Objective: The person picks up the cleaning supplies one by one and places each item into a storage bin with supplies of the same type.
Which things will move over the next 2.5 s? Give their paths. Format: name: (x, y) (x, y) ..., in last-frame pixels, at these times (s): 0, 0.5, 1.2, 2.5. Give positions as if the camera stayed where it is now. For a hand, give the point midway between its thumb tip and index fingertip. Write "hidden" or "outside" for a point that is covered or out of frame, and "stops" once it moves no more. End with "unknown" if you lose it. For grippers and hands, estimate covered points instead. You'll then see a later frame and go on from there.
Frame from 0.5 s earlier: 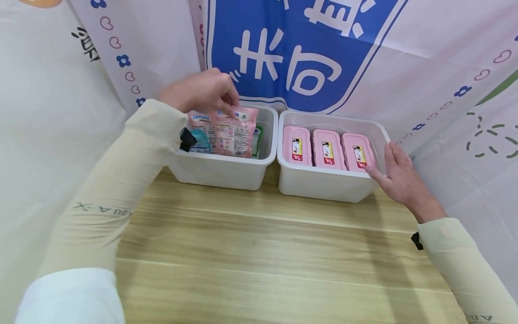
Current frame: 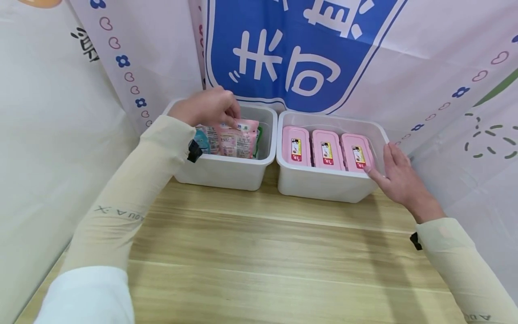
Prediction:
left hand: (232, 128) (233, 135) (235, 141) (233, 142)

